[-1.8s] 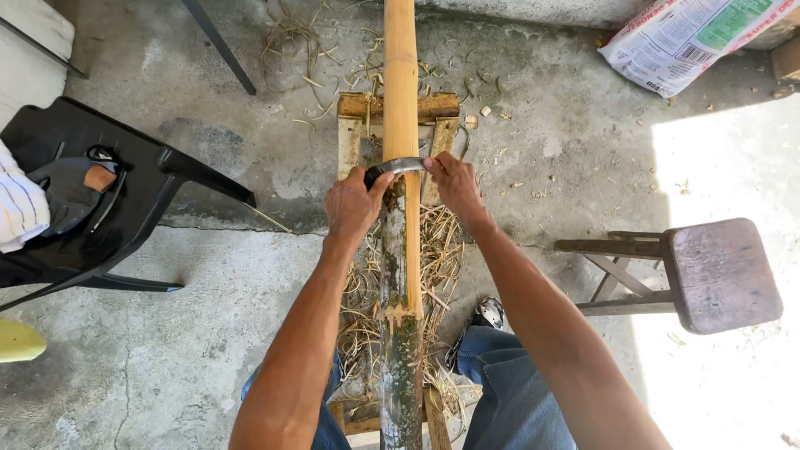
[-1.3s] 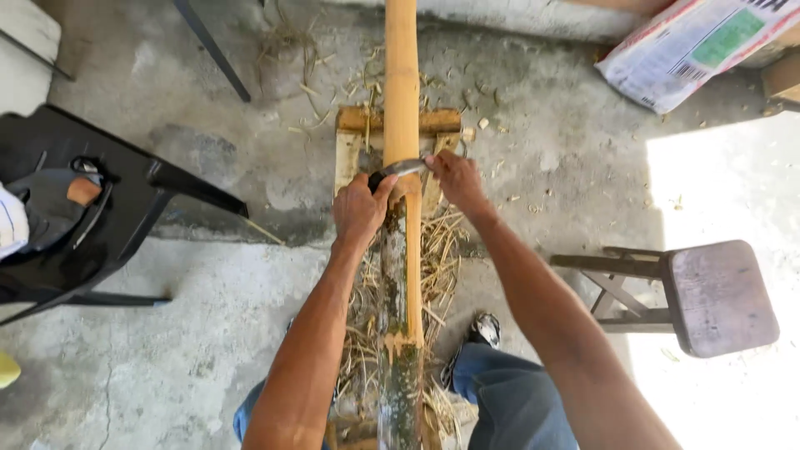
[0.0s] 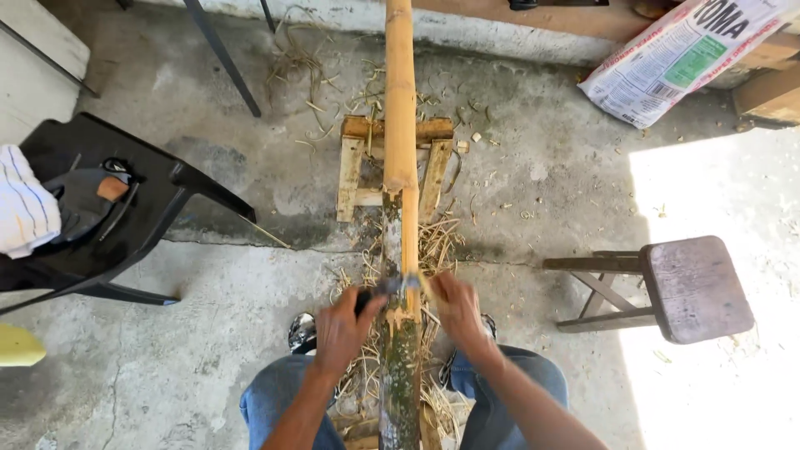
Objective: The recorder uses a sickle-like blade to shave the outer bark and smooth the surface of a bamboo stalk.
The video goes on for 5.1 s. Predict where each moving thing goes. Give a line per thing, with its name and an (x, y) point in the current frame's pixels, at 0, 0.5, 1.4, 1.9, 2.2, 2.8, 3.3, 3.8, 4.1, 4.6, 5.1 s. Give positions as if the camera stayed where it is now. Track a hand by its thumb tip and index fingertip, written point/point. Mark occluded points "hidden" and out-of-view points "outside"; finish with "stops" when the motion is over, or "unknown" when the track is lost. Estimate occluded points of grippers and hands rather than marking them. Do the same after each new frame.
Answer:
curved sickle with black handle: (391, 285) (395, 178) (399, 189) (397, 308) (400, 254) (407, 273) (401, 289) (399, 271) (394, 374) (397, 352) (394, 325)
left hand: (380, 299)/(365, 302) (391, 187)/(368, 192) (394, 197)/(374, 204) (389, 329)/(366, 337) (393, 269)/(374, 277) (401, 283)/(381, 294) (392, 300)/(375, 314) (391, 291)/(374, 297) (380, 378)/(364, 383) (386, 366)/(369, 364) (380, 345)/(362, 349)
right hand: (437, 278)/(435, 291) (425, 180)/(428, 190) (429, 194)/(432, 205) (437, 319)/(436, 316) (429, 256)/(434, 266) (437, 278)/(432, 288) (434, 288)/(440, 297) (433, 278)/(433, 286) (432, 360)/(437, 371) (433, 357)/(439, 365) (432, 324)/(435, 335)

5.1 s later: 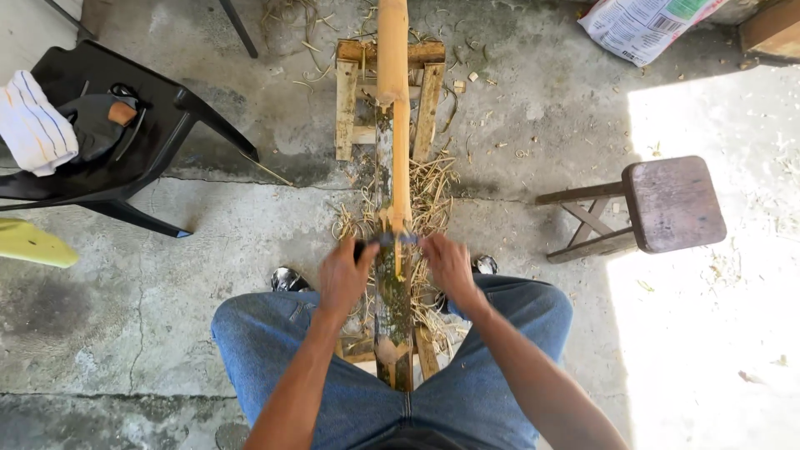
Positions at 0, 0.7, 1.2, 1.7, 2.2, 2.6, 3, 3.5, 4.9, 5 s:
curved sickle with black handle: (390, 239) (397, 259) (403, 192) (404, 240) (397, 289) (398, 211) (398, 304) (387, 189) (380, 206) (378, 232)
left hand: (376, 250)/(360, 257) (386, 268)/(370, 276) (394, 200)/(376, 207) (396, 247)/(376, 256) (392, 297)/(370, 306) (392, 219)/(372, 226) (385, 313)/(374, 319) (373, 199)/(361, 208) (366, 208)/(359, 216) (369, 242)/(358, 246)
right hand: (425, 241)/(428, 254) (427, 263)/(434, 274) (425, 203)/(435, 212) (434, 249)/(435, 256) (436, 292)/(425, 296) (426, 215)/(430, 224) (433, 316)/(433, 323) (421, 191)/(425, 205) (414, 205)/(419, 213) (413, 236)/(422, 244)

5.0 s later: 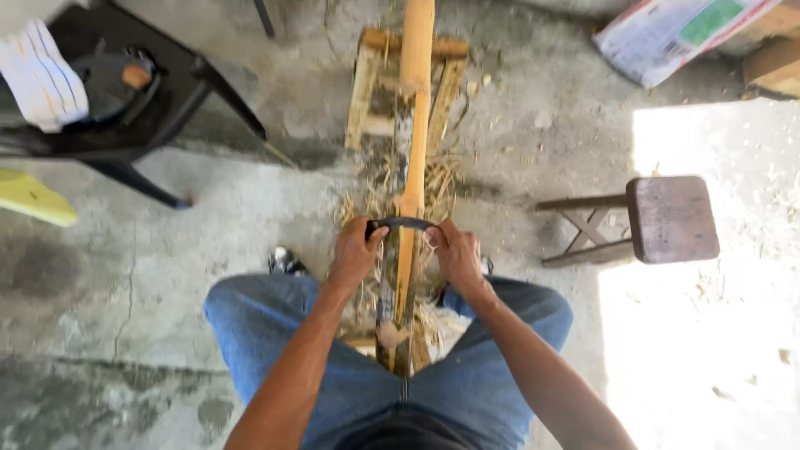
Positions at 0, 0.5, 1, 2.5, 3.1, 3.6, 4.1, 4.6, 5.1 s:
curved sickle with black handle: (396, 221) (405, 214) (413, 227) (422, 210) (406, 317) (399, 291) (294, 206) (327, 174) (396, 132)
partly peeled bamboo pole: (411, 132) (411, 132) (411, 132) (411, 132) (411, 132) (411, 132) (417, 138) (433, 146) (431, 148)
left hand: (387, 230)/(374, 233) (392, 217)/(375, 224) (403, 236)/(388, 246) (415, 214)/(395, 222) (397, 321)/(379, 327) (386, 302)/(369, 305) (302, 236)/(311, 246) (325, 207)/(335, 218) (379, 154)/(377, 166)
right hand: (431, 228)/(438, 237) (436, 223)/(441, 233) (443, 230)/(447, 243) (444, 212)/(448, 223) (437, 331)/(437, 339) (436, 300)/(439, 311) (383, 206)/(428, 191) (414, 216)/(432, 204) (513, 117)/(508, 123)

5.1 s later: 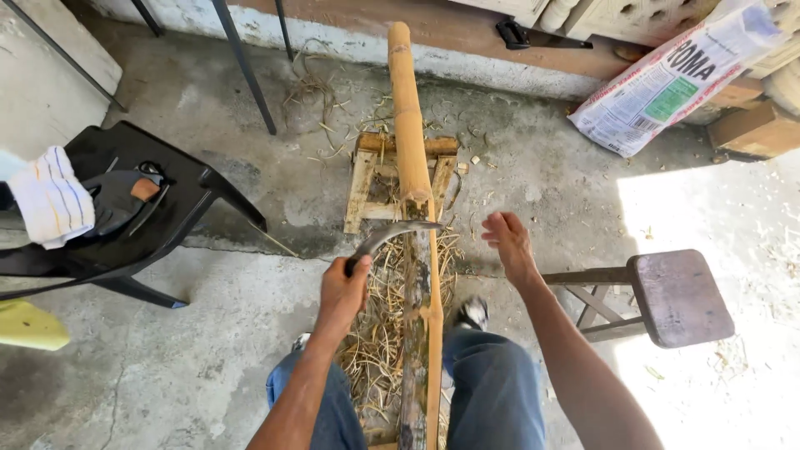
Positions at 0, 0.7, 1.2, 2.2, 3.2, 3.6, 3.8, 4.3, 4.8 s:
curved sickle with black handle: (381, 235) (399, 191) (400, 194) (404, 203) (398, 204) (395, 183) (398, 192) (387, 199) (394, 196)
left hand: (366, 258)/(364, 269) (393, 202)/(387, 211) (393, 201)/(388, 213) (398, 224)/(393, 235) (391, 223)/(388, 238) (390, 199)/(389, 213) (396, 208)/(391, 221) (387, 229)/(389, 234) (393, 225)/(396, 235)
right hand: (494, 211)/(489, 214) (436, 185)/(435, 197) (436, 183)/(435, 195) (434, 188)/(437, 202) (430, 185)/(434, 198) (427, 162)/(430, 175) (433, 169)/(437, 179) (359, 207)/(368, 203) (361, 199)/(382, 216)

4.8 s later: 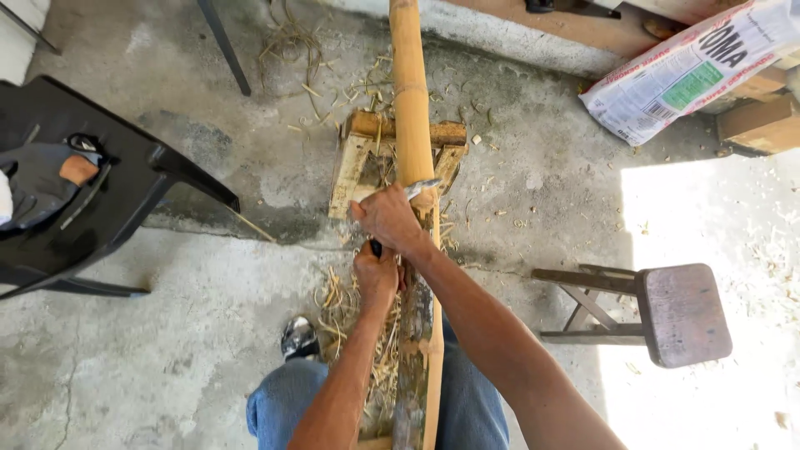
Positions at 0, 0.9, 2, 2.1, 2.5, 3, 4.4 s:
curved sickle with black handle: (392, 202) (388, 220) (389, 197) (388, 213) (391, 199) (351, 273) (401, 207)
left hand: (390, 239)/(392, 251) (383, 261)/(388, 273) (380, 236)/(384, 251) (377, 254)/(381, 270) (382, 238)/(387, 252) (350, 297)/(361, 311) (392, 230)/(395, 247)
right hand: (351, 203)/(376, 224) (347, 233)/(375, 249) (348, 212)/(375, 223) (348, 232)/(372, 242) (351, 214)/(377, 225) (319, 264)/(339, 266) (442, 185)/(445, 191)

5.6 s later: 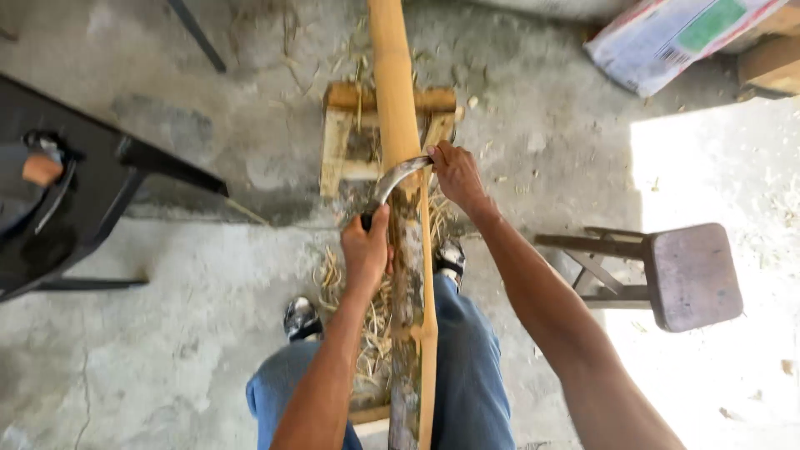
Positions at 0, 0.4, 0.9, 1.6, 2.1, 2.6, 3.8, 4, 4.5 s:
curved sickle with black handle: (390, 179) (386, 194) (387, 208) (394, 179) (389, 167) (390, 200) (393, 169) (392, 183) (393, 187)
left hand: (385, 212)/(384, 228) (379, 230)/(381, 238) (380, 244)/(382, 257) (387, 212)/(385, 228) (383, 196)/(385, 209) (384, 234)/(388, 248) (393, 195)/(387, 213) (393, 212)/(388, 225) (390, 215)/(386, 234)
right hand: (432, 156)/(432, 153) (421, 173)/(422, 169) (431, 179)/(432, 188) (439, 157)/(436, 170) (428, 146)/(428, 147) (427, 168)/(429, 187) (431, 145)/(431, 157) (430, 159)/(428, 173) (431, 159)/(433, 172)

